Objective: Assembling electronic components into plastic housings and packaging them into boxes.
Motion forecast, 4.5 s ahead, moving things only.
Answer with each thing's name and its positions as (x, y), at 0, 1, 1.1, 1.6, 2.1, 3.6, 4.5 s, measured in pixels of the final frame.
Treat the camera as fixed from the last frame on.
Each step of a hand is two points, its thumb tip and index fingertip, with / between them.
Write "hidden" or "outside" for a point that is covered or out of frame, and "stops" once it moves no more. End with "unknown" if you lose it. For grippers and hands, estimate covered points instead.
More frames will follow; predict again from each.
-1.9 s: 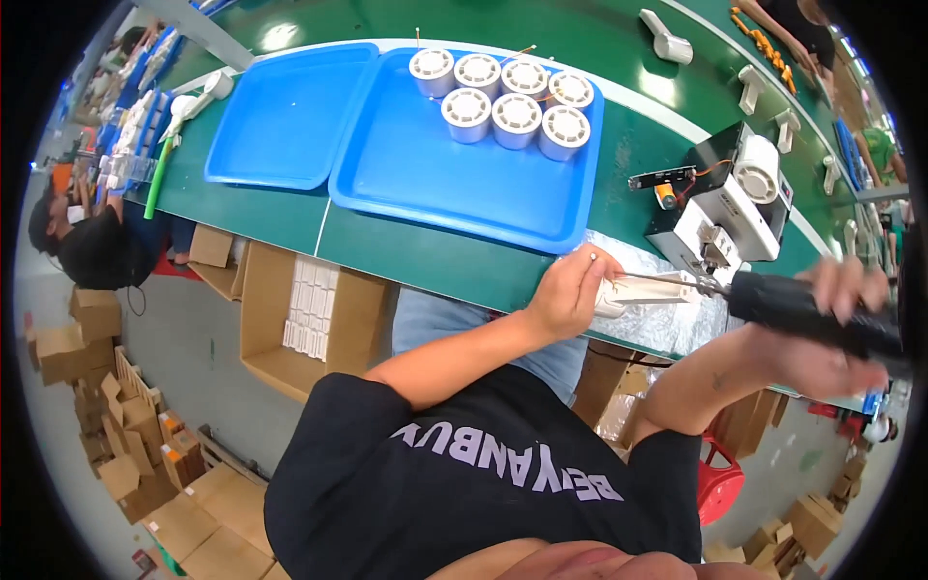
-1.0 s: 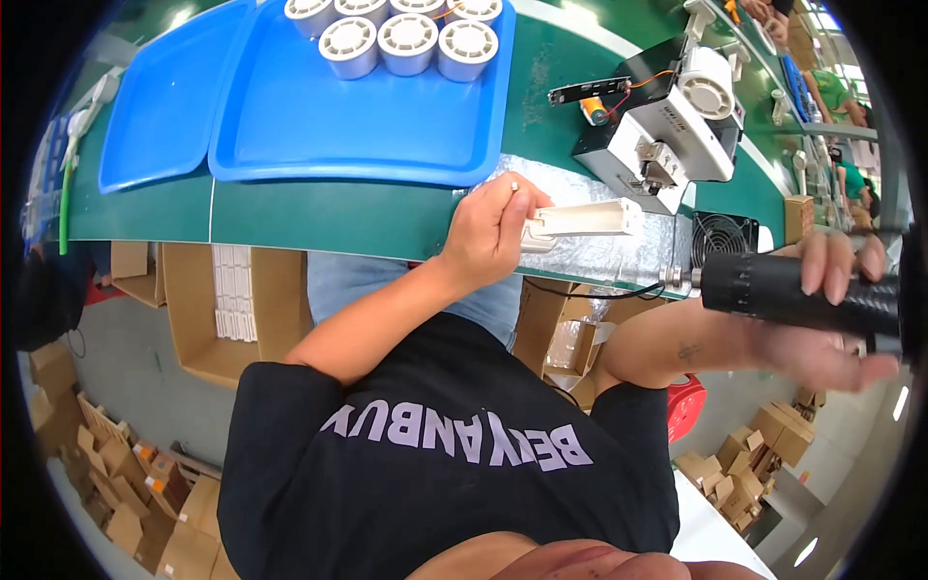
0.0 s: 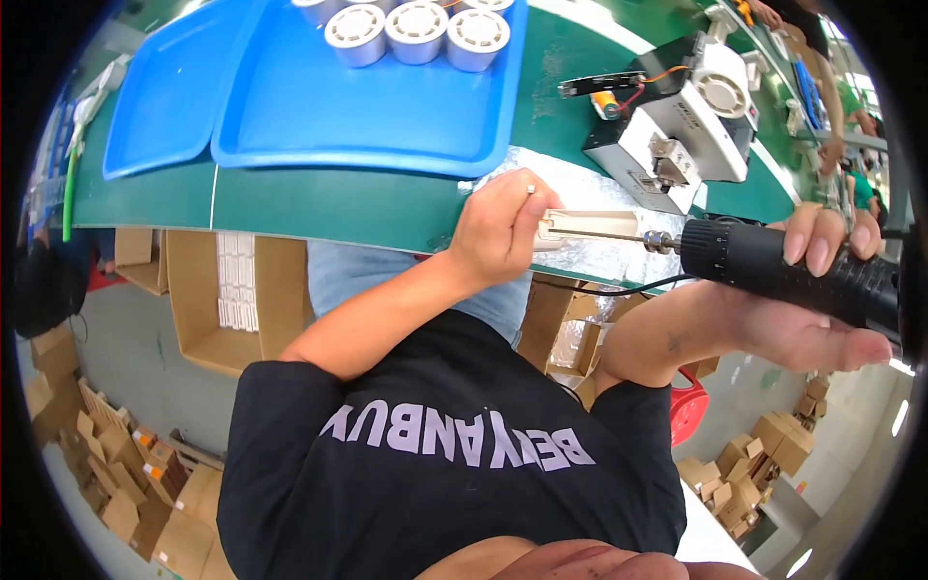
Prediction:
black electric screwdriver: (776, 264) (806, 286) (794, 257) (767, 245) (783, 273) (833, 198) (833, 198)
left hand: (542, 195)/(545, 207) (542, 202)/(541, 214) (543, 200)/(540, 212) (541, 200)/(541, 215) (546, 199)/(551, 208) (247, 251)/(235, 247) (258, 305)/(242, 303)

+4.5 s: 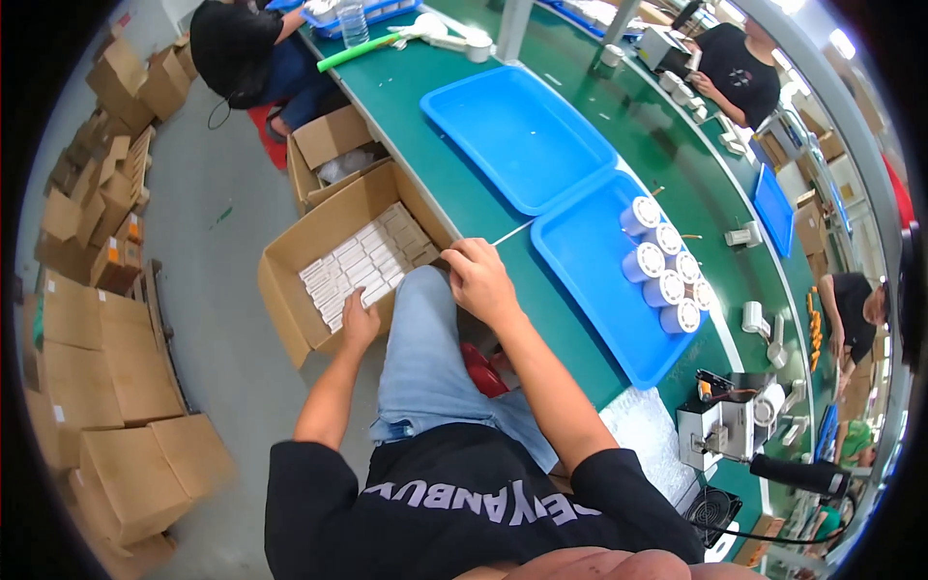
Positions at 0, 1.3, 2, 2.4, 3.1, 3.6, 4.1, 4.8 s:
open cardboard box of white housings: (355, 264) (355, 264) (355, 264) (348, 280) (374, 279) (366, 281) stops
bunch of white plastic housings: hidden hidden hidden hidden (352, 320) (356, 330) (353, 332) (366, 340)
left hand: (374, 304)/(364, 288) (554, 361)/(567, 357) outside (285, 428)/(317, 433) (361, 304)/(355, 312) (371, 351)/(388, 357) (368, 352)/(383, 354) (358, 337)/(369, 348)
right hand: (460, 270)/(450, 259) (447, 258)/(437, 253) (457, 270)/(451, 263) (403, 330)/(393, 316) (420, 354)/(420, 354) (354, 314)/(338, 302) (345, 328)/(335, 303) (370, 341)/(370, 334)

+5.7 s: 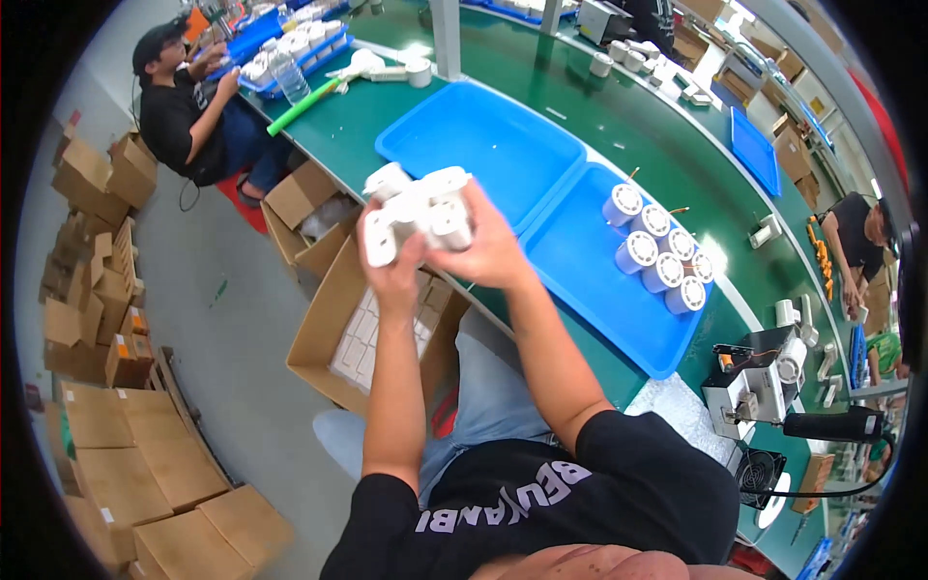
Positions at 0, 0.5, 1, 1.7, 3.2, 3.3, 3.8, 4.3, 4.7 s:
bunch of white plastic housings: (416, 212) (499, 162) (464, 144) stops
small bunch of white plastic housings: hidden hidden hidden hidden (414, 303) (414, 322) (400, 330) (423, 325) (403, 315)
small bunch of white plastic housings: hidden hidden hidden hidden (381, 278) (381, 278) (384, 283) (393, 285) (384, 298)
thin white liner sheet: hidden hidden hidden (398, 339) (394, 359) (380, 352) (361, 350) stops
left hand: (419, 234)/(378, 198) (506, 147)/(464, 140) (368, 338)/(369, 336) (388, 374)/(378, 376) (368, 351)/(365, 353) (376, 313)/(373, 313) (415, 300)/(410, 294) (414, 286)/(411, 291) (408, 302)/(401, 298)
right hand: (428, 251)/(440, 192) (499, 165)/(515, 151) (367, 290)/(361, 277) (422, 399)/(419, 396) (419, 319)/(425, 317) (423, 339)/(430, 331) (416, 355)/(424, 342) (424, 345)/(433, 339) (415, 332)/(418, 323)

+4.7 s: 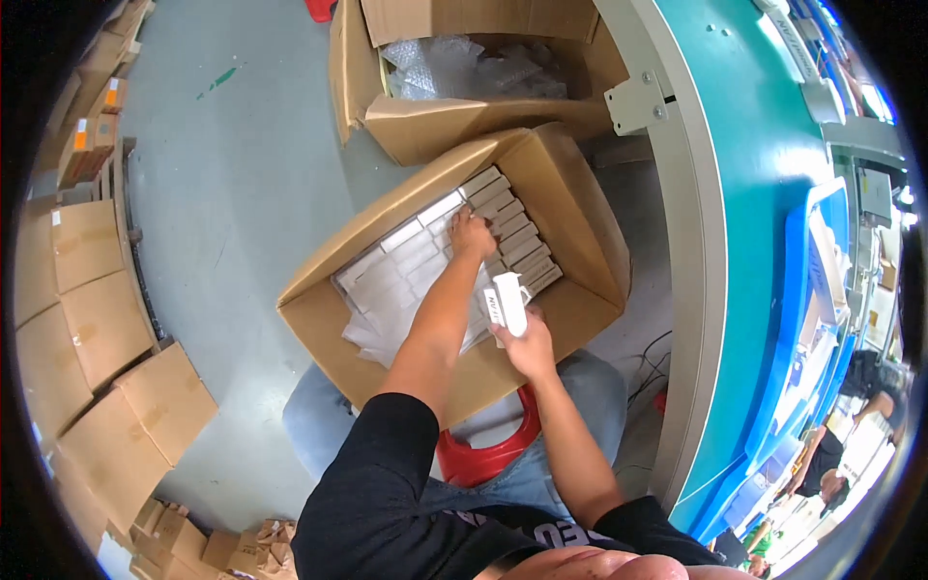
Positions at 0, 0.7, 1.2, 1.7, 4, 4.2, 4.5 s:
small bunch of white plastic housings: (506, 303) (497, 296) (800, 348) (798, 347) outside hidden hidden
small bunch of white plastic housings: (467, 216) (420, 239) (814, 372) (851, 366) hidden hidden hidden
thin white liner sheet: (394, 297) (394, 297) (394, 297) (416, 304) hidden hidden hidden
left hand: (493, 236)/(486, 222) (436, 255)/(422, 252) (781, 394)/(789, 341) (512, 309)/(491, 271) (331, 456)/(322, 441) (417, 321)/(409, 313) (422, 295)/(405, 272)
right hand: (502, 324)/(510, 309) (476, 323)/(490, 297) (801, 424)/(820, 395) (818, 421)/(843, 409) outside outside (411, 347)/(409, 327)

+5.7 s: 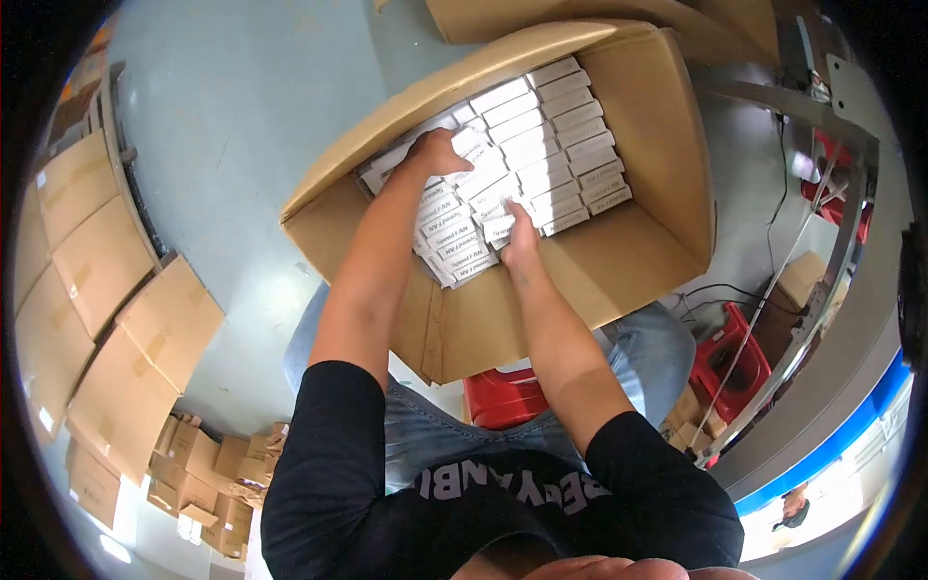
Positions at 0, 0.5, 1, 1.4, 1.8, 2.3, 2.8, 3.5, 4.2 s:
bunch of white plastic housings: (486, 186) (495, 198) (498, 213) (492, 202) (469, 231) hidden hidden hidden hidden
left hand: (469, 171)/(454, 147) (505, 202)/(475, 152) (511, 205)/(488, 155) (494, 195)/(473, 161) (467, 201)/(460, 158) unknown
right hand: (508, 202)/(506, 204) (514, 201)/(505, 197) (522, 211)/(507, 201) (506, 200)/(488, 194) (478, 200)/(460, 187) unknown

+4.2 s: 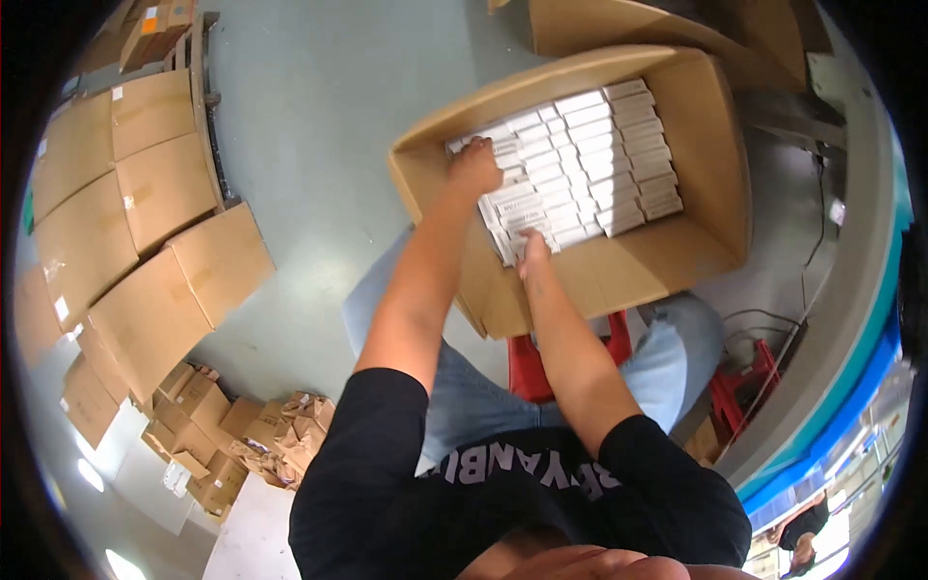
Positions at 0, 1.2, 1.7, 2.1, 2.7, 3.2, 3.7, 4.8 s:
bunch of white plastic housings: (510, 203) (509, 199) (518, 208) (515, 219) (530, 232) (524, 228) (524, 230) (559, 122)
left hand: (496, 169)/(487, 143) (508, 176)/(497, 147) (515, 201)/(506, 177) (517, 223)/(510, 194) (526, 246)/(524, 213) (525, 239)/(534, 218) (533, 237)/(535, 214) (589, 157)/(546, 78)
right hand: (522, 228)/(524, 230) (537, 234)/(570, 237) (539, 224)/(555, 232) (523, 230)/(551, 240) (527, 262)/(557, 238) (534, 250)/(548, 240) (529, 241)/(556, 224) (587, 120)/(598, 71)

